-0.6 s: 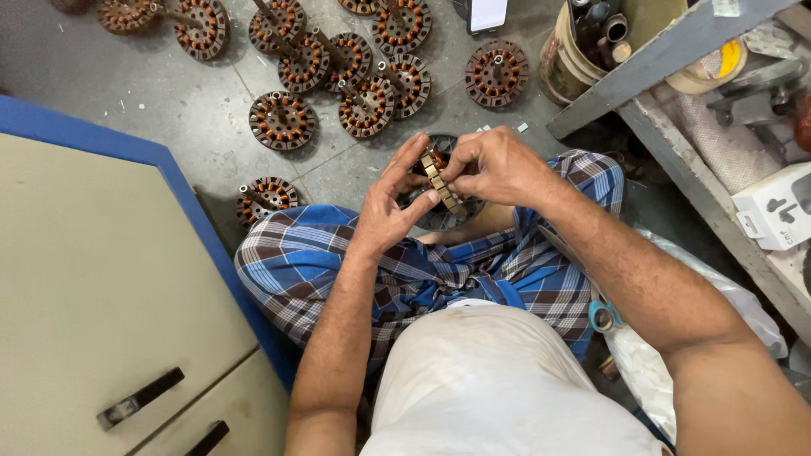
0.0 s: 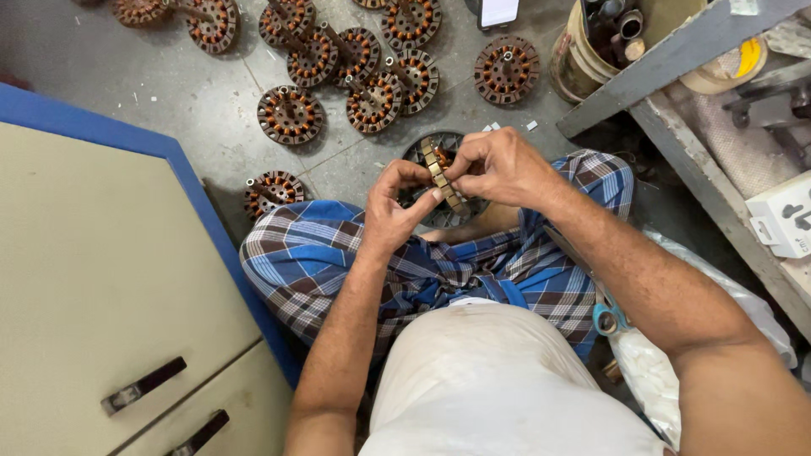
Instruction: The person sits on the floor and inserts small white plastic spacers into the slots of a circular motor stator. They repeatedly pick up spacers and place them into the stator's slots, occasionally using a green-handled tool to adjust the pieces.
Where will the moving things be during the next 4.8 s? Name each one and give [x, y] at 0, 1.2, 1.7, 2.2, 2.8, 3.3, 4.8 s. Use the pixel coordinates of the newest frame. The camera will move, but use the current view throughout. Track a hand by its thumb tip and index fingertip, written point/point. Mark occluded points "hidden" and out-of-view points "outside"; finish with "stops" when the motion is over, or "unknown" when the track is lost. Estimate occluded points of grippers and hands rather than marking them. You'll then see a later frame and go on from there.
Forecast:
circular motor stator with copper windings: [442, 179] [440, 181] [437, 174] [436, 174] [439, 178] [444, 172] [465, 169]
left hand: [438, 194]/[427, 180] [432, 194]/[430, 182] [433, 190]/[431, 180] [430, 190]/[429, 176] [431, 189]/[427, 182] [382, 168]/[381, 166] [482, 216]/[445, 120]
right hand: [461, 184]/[453, 174] [456, 181]/[450, 173] [454, 181]/[447, 175] [451, 178]/[447, 173] [453, 182]/[445, 159] [518, 152]/[522, 140] [515, 158]/[520, 131]

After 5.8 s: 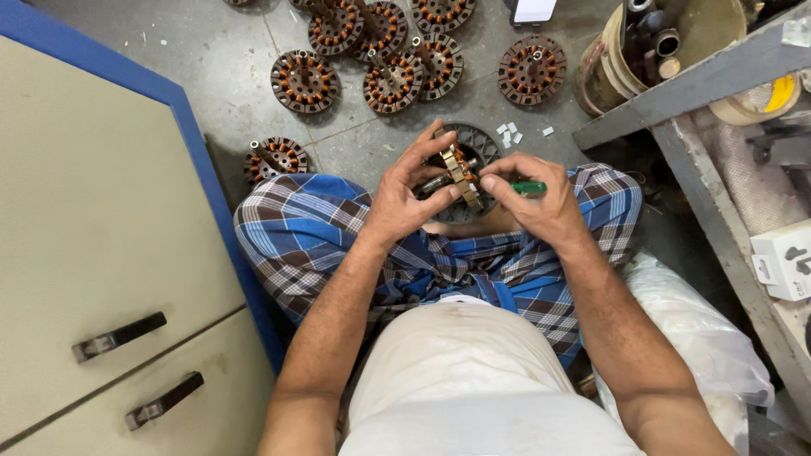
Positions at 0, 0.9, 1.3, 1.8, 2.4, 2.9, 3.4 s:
green-handled screwdriver: [520, 187] [529, 205] [521, 219] [511, 224] [507, 227] [516, 201] [504, 175]
right hand: [486, 182]/[486, 174] [505, 196]/[502, 182] [490, 213]/[498, 190] [479, 213]/[488, 195] [476, 211]/[486, 196] [487, 197]/[490, 180] [479, 183]/[480, 167]

